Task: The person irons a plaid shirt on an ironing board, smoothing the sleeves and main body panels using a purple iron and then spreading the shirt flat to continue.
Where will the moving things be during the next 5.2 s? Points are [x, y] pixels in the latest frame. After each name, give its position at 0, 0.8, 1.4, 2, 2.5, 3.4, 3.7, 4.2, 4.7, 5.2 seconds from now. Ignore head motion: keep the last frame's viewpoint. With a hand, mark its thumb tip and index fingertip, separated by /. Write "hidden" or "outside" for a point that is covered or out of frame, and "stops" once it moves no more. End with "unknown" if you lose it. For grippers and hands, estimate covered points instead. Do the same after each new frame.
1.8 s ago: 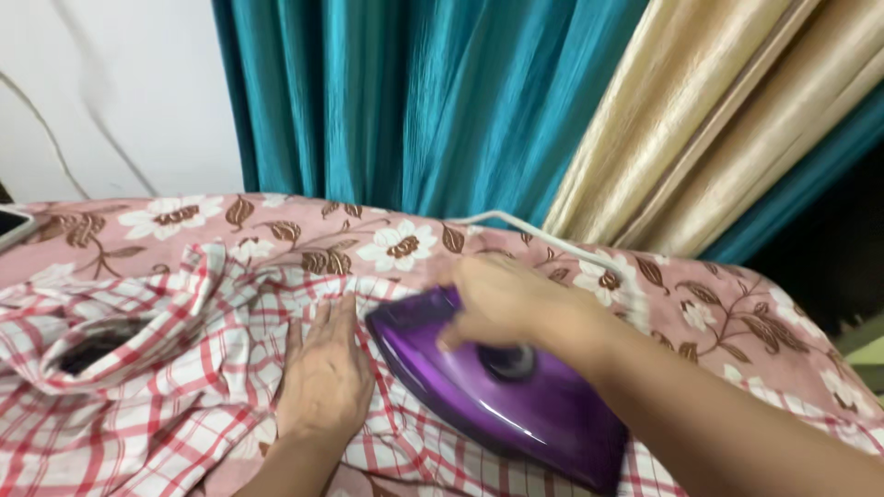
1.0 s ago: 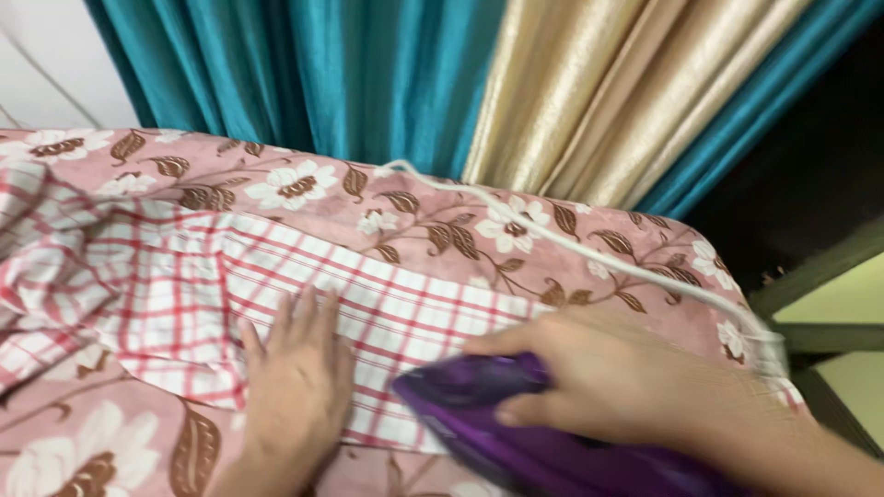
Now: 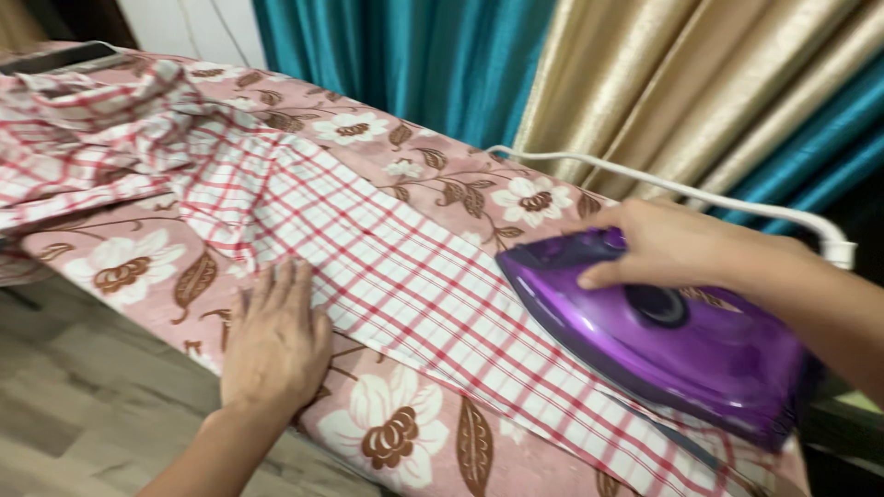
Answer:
purple steam iron: [656, 331] [496, 301] [609, 421] [593, 314] [511, 327] [317, 249] [312, 208] [305, 241] [295, 252] [332, 210]
left hand: [319, 311]/[298, 262] [311, 311]/[290, 262] [318, 303]/[293, 254] [312, 304]/[290, 256] [330, 244]/[331, 202] [277, 139]/[273, 140] [286, 153]/[283, 153] [278, 141]/[273, 134] [280, 143]/[274, 137] [279, 150]/[284, 131]
right hand: [579, 289]/[557, 238] [437, 253]/[433, 213] [560, 375]/[551, 308] [521, 284]/[489, 235] [474, 320]/[423, 279] [296, 216]/[321, 182] [283, 157]/[314, 124] [288, 193]/[319, 161] [276, 227]/[310, 189] [294, 154]/[321, 120]

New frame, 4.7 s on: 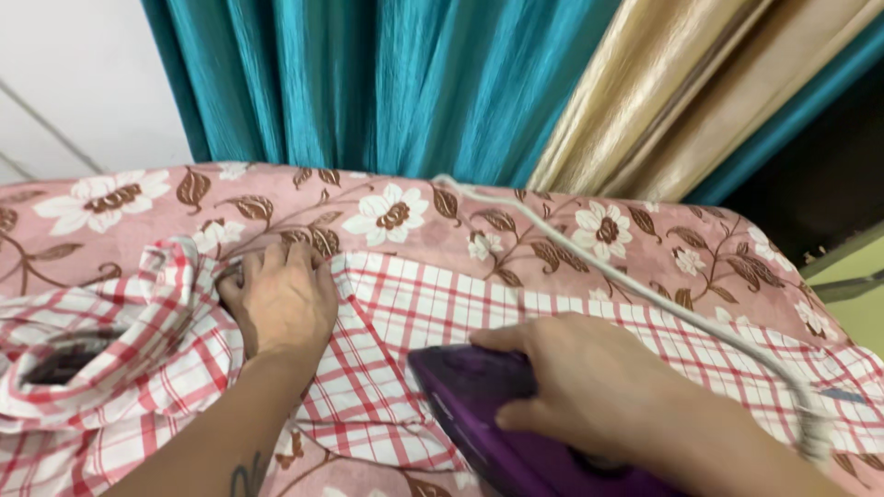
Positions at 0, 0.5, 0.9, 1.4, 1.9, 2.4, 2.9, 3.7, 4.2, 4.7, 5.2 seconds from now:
purple steam iron: [539, 445] [497, 353] [755, 478] [640, 387] [741, 365] [657, 374] [605, 370] [523, 328] [745, 463] [529, 319] [730, 464]
left hand: [323, 267]/[307, 261] [342, 282]/[332, 254] [479, 438]/[431, 382] [470, 464]/[434, 402] [454, 486]/[412, 430] [473, 490]/[424, 423] [462, 482]/[418, 420] [473, 476]/[414, 419] [455, 488]/[398, 428] [462, 477]/[403, 432] outside/[400, 439]
right hand: [495, 423]/[466, 340] [432, 306]/[417, 240] [740, 474]/[637, 400] [572, 388]/[512, 324] [697, 350]/[631, 292] [607, 376]/[536, 319] [558, 365]/[489, 328] [470, 326]/[412, 267] [803, 484]/[699, 427] [483, 317]/[423, 256] [706, 475]/[591, 402]

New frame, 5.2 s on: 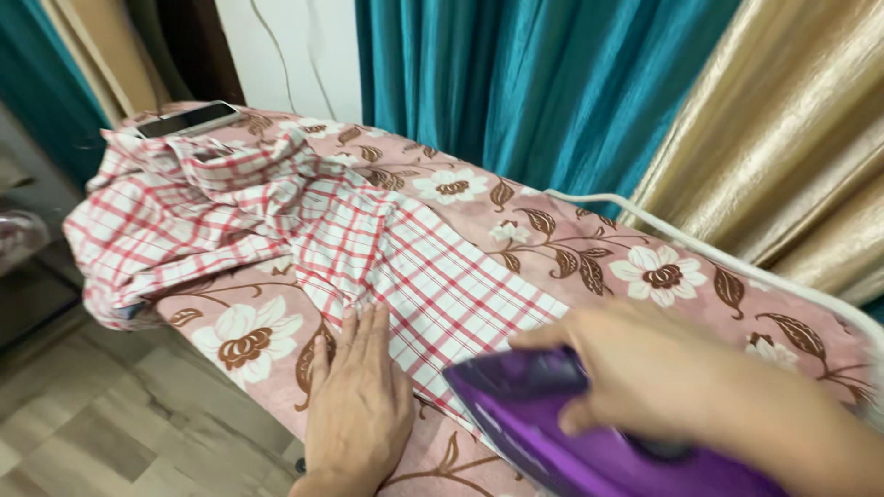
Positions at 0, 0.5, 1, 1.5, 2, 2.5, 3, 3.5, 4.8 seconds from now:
purple steam iron: [608, 445] [516, 269] outside outside [572, 387] [505, 267] [473, 399] [448, 287] [568, 442]
left hand: [395, 371]/[377, 304] [409, 369]/[390, 303] [384, 365]/[363, 307] [384, 361]/[366, 302] [390, 365]/[370, 299] [403, 358]/[387, 301] [358, 233]/[351, 215] [379, 285]/[391, 244] [423, 329]/[403, 284]
right hand: [574, 433]/[515, 342] [471, 229]/[465, 183] outside/[590, 413] outside/[609, 397] [522, 371]/[475, 299] [454, 231]/[451, 187] [471, 401]/[449, 341] [419, 233]/[432, 204] [538, 425]/[505, 346]

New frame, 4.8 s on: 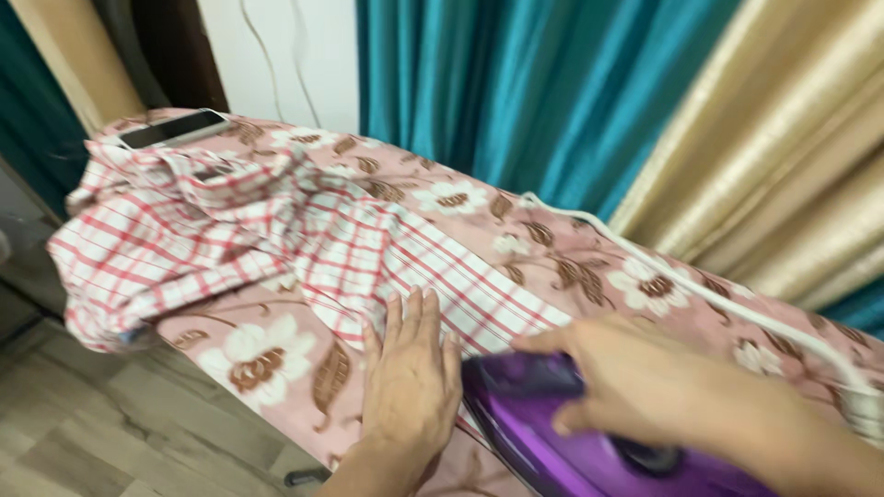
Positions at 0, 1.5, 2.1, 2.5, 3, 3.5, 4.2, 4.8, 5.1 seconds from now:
purple steam iron: [608, 449] [741, 412] [679, 375] outside [638, 321] outside [723, 441] [546, 304] [528, 323]
left hand: [451, 338]/[426, 294] [476, 399]/[439, 334] [470, 398]/[435, 331] [455, 392]/[425, 328] [455, 395]/[424, 329] [433, 382]/[401, 326] [445, 388]/[415, 329] [416, 355]/[417, 302] [414, 283]/[424, 253]
right hand: [578, 433]/[535, 354] [703, 422]/[611, 351] [664, 377]/[571, 330] outside [613, 309]/[552, 254] outside [710, 441]/[606, 374] [511, 279]/[492, 222] [486, 290]/[479, 250]

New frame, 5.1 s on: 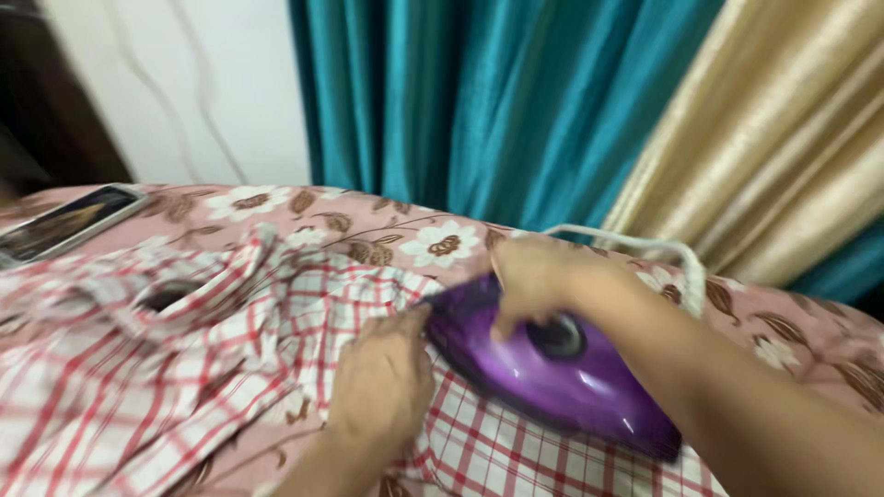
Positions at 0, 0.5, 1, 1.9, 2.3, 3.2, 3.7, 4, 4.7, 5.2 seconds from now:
purple steam iron: [552, 366] [552, 389] [566, 448] outside outside outside [718, 366] outside [687, 382] [585, 313]
left hand: [417, 347]/[418, 308] [407, 331]/[402, 275] [398, 329]/[397, 270] [486, 445]/[448, 382] [505, 471]/[466, 405] [503, 468]/[462, 406] [427, 408]/[429, 424] [431, 428]/[430, 436] [429, 425]/[430, 434] [442, 423]/[429, 424]
right hand: [502, 341]/[478, 293] [514, 337]/[503, 292] [533, 423]/[503, 355] outside/[661, 429] outside/[696, 432] outside/[844, 410] [697, 369]/[605, 321] outside [660, 390]/[565, 341] [543, 310]/[501, 244]

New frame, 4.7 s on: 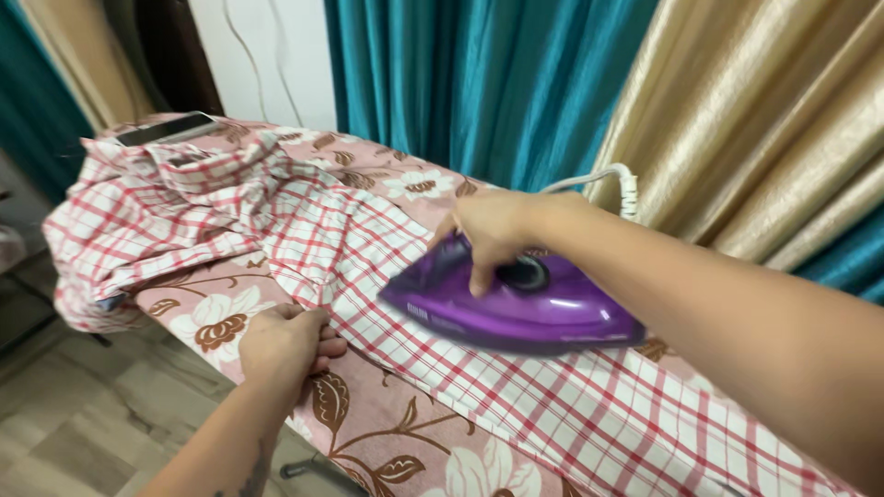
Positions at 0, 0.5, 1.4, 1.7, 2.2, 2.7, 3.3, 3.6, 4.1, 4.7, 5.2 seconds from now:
purple steam iron: [514, 300] [470, 250] [735, 440] [684, 417] [463, 238] [587, 423] [510, 306] [500, 311] [481, 300] [691, 426] [772, 225]
left hand: [322, 310]/[325, 321] [332, 310]/[328, 315] [393, 354]/[373, 301] [389, 353]/[366, 302] [407, 351]/[374, 293] [408, 330]/[356, 290] [418, 330]/[375, 292] [404, 323]/[363, 286] [364, 329]/[347, 276] [433, 345]/[421, 287] [524, 407]/[505, 342]
right hand: [483, 297]/[428, 255] [429, 237]/[415, 185] [678, 406]/[646, 332] [646, 402]/[590, 327] [420, 216]/[409, 180] [579, 430]/[532, 341] [512, 307]/[488, 248] [465, 283]/[507, 270] [430, 238]/[431, 210] [641, 383]/[610, 331] [820, 224]/[825, 237]

